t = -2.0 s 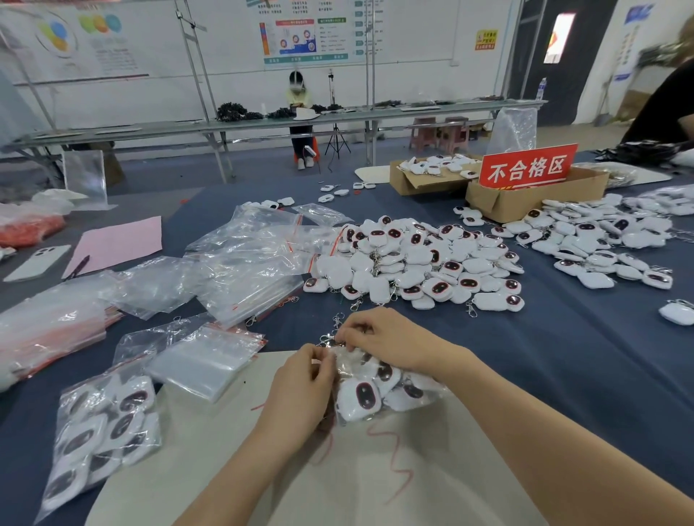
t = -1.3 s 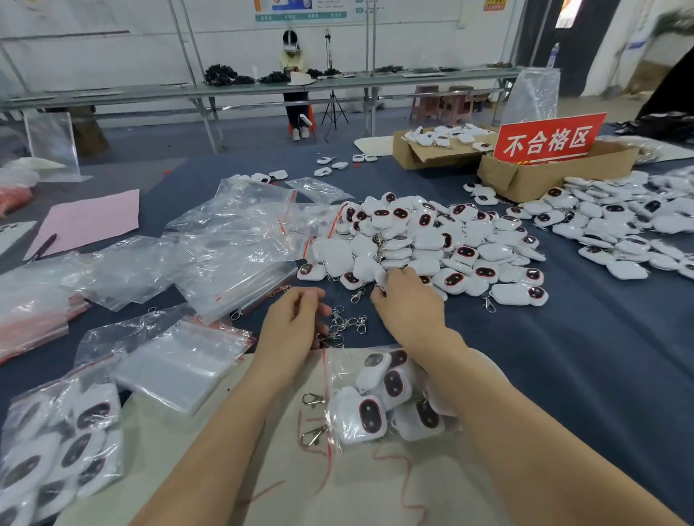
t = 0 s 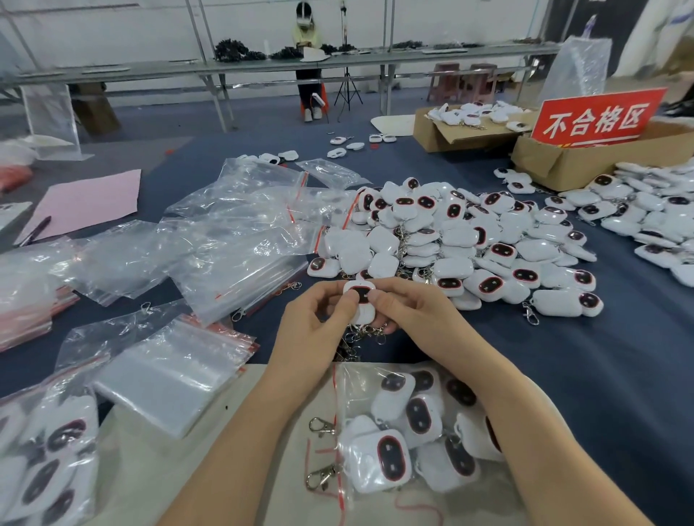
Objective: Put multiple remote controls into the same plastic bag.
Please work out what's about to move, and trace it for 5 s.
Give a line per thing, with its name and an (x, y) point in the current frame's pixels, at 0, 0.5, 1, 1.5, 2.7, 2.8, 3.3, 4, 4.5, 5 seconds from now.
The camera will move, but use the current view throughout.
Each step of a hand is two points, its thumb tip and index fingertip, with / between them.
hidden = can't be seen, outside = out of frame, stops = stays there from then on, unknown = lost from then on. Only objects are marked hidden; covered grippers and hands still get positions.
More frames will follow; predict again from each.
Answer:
white remote control with dark oval button panel: (360, 302) (361, 303) (360, 304) (364, 304) (363, 300) (363, 297) (352, 288) (355, 286) (358, 292) (359, 294)
left hand: (354, 292)/(360, 287) (352, 294)/(361, 289) (351, 295)/(360, 290) (354, 294)/(363, 289) (367, 306)/(367, 276) (368, 304)/(367, 280) (357, 296)/(348, 269) (346, 288)/(363, 286) (342, 282)/(362, 287) (362, 294)/(375, 277)
right hand: (369, 293)/(357, 287) (369, 296)/(360, 288) (369, 296)/(361, 295) (371, 294)/(365, 298) (369, 290)/(362, 289) (367, 293)/(361, 282) (363, 298)/(360, 283) (375, 282)/(362, 296) (374, 288)/(364, 303) (369, 292)/(369, 296)

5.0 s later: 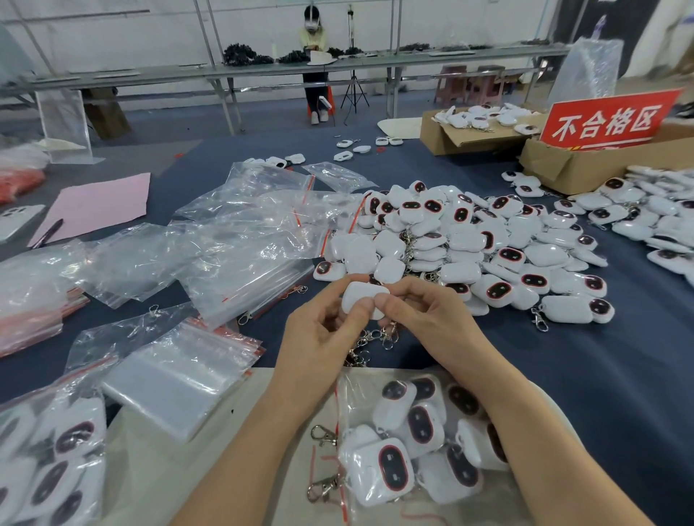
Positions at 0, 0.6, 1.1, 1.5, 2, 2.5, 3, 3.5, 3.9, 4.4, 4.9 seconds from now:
left hand: (368, 299)/(381, 283) (351, 288)/(378, 287) (356, 296)/(363, 267) (354, 295)/(369, 276) (346, 293)/(365, 276) (362, 298)/(376, 283) (352, 289)/(375, 283) (361, 297)/(372, 279) (352, 291)/(372, 279) (345, 292)/(374, 289) (342, 292)/(370, 285)
right hand: (376, 298)/(376, 301) (375, 294)/(377, 308) (360, 309)/(356, 278) (366, 308)/(359, 277) (372, 305)/(367, 278) (373, 308)/(371, 292) (378, 300)/(371, 293) (382, 295)/(372, 286) (375, 305)/(369, 286) (391, 289)/(369, 283) (389, 302)/(371, 285)

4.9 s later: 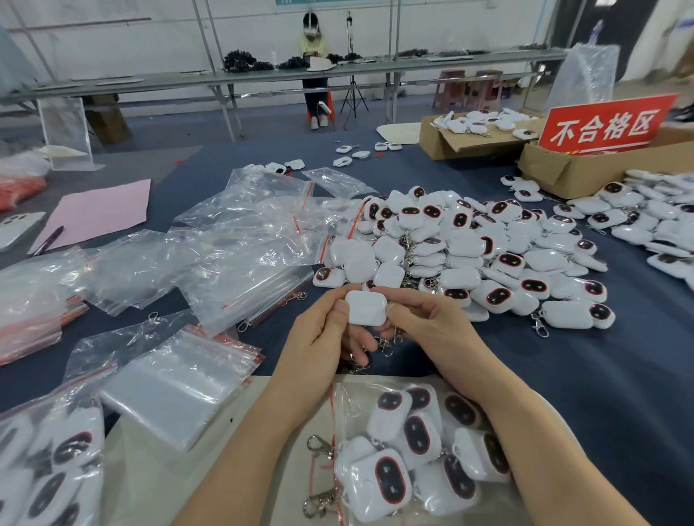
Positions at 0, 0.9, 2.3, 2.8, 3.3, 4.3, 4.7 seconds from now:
clear zip bag of white remotes: (419, 446) (419, 446) (419, 446) (419, 446) (419, 446) (425, 451) (431, 452)
white remote control with dark oval button panel: (365, 307) (369, 306) (368, 312) (365, 315) (360, 310) (323, 424) (373, 405)
left hand: (342, 300)/(369, 292) (357, 301)/(368, 278) (348, 298)/(368, 296) (357, 307)/(370, 296) (350, 303)/(355, 286) (321, 417)/(328, 419) (337, 402)/(342, 355)
right hand: (388, 309)/(370, 292) (377, 311)/(372, 294) (378, 308)/(374, 302) (373, 314)/(367, 300) (373, 309)/(364, 297) (334, 382)/(337, 384) (342, 364)/(345, 383)

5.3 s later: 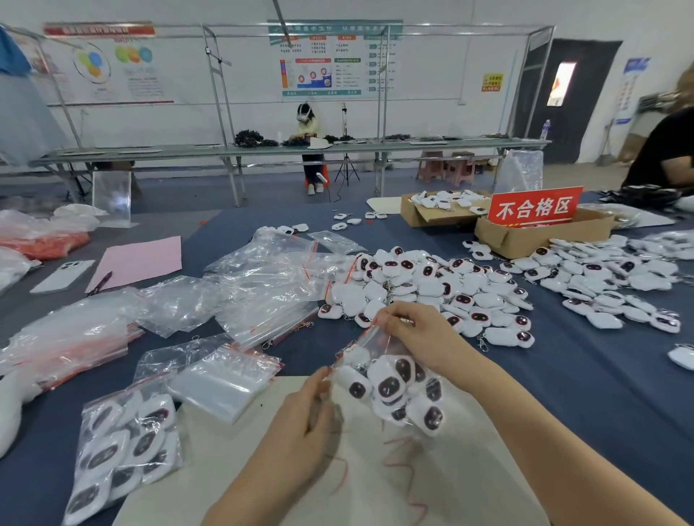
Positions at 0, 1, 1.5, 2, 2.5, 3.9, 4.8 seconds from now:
clear zip bag of white remotes: (390, 380) (381, 344) (380, 340) (363, 336) (350, 353) (353, 370) (354, 372)
left hand: (332, 397)/(350, 372) (329, 312)/(350, 303) (309, 296)/(316, 284) (328, 283)/(337, 285) (352, 329)/(351, 320) (316, 318)/(323, 327) (340, 320)/(343, 327)
right hand: (377, 312)/(373, 321) (389, 283)/(384, 291) (402, 274)/(390, 282) (411, 278)/(398, 284) (360, 309)/(351, 320) (365, 315)/(356, 336) (359, 317)/(352, 333)

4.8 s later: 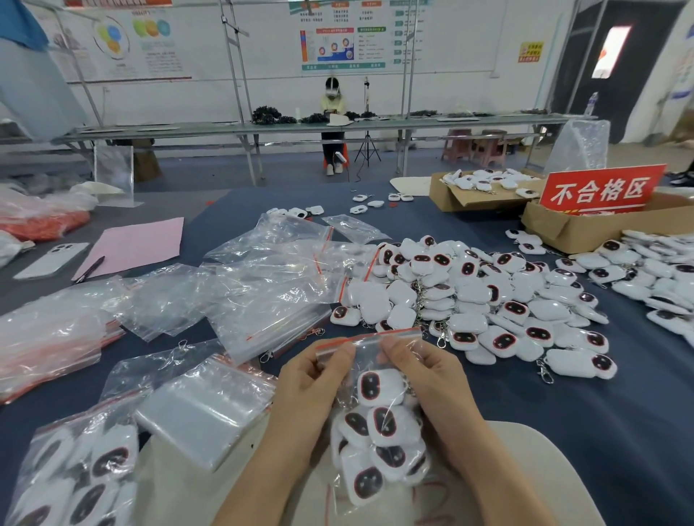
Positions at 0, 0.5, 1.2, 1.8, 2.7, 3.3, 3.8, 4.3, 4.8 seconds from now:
clear zip bag of white remotes: (376, 419) (378, 424) (374, 426) (375, 424) (376, 422) (380, 424) (383, 422) (382, 423) (385, 431)
left hand: (358, 343)/(362, 350) (363, 347)/(369, 341) (363, 351)/(369, 345) (360, 349)/(365, 345) (356, 344)/(363, 340) (384, 342)/(385, 336) (412, 335)/(399, 348) (400, 341)/(392, 357) (371, 370)/(365, 384)
right hand: (384, 338)/(374, 357) (378, 344)/(370, 354) (370, 350)/(363, 351) (381, 346)/(371, 354) (402, 332)/(384, 346) (403, 338)/(391, 339) (409, 337)/(394, 341) (401, 340)/(394, 347) (399, 344)/(395, 353)

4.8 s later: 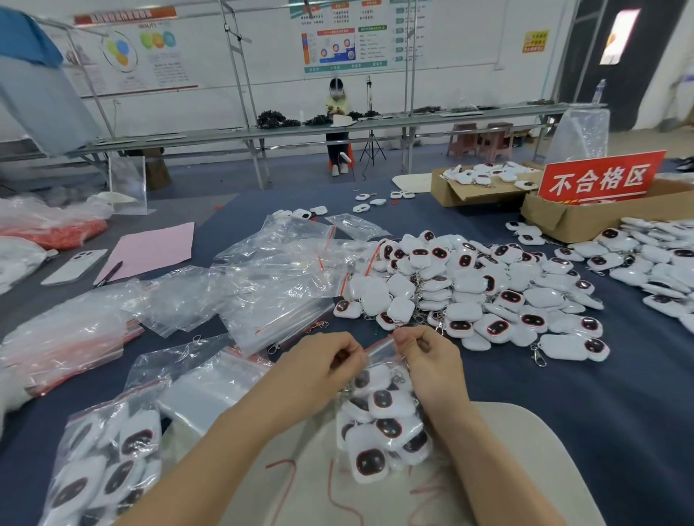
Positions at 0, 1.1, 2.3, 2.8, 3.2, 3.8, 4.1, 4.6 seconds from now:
clear zip bag of white remotes: (383, 411) (365, 411) (353, 432) (324, 427) (325, 434) (334, 444) (335, 445) (331, 454)
left hand: (369, 354)/(363, 368) (294, 344)/(301, 358) (304, 348)/(326, 352) (262, 334)/(286, 352) (303, 347)/(316, 352) (297, 350)/(309, 358) (296, 348)/(306, 353) (288, 355)/(312, 361)
right hand: (396, 331)/(392, 340) (393, 321)/(388, 330) (320, 353)/(330, 354) (354, 360)/(349, 358) (311, 364)/(317, 362) (375, 367)/(363, 363) (399, 369)/(390, 371) (371, 364)/(365, 370)

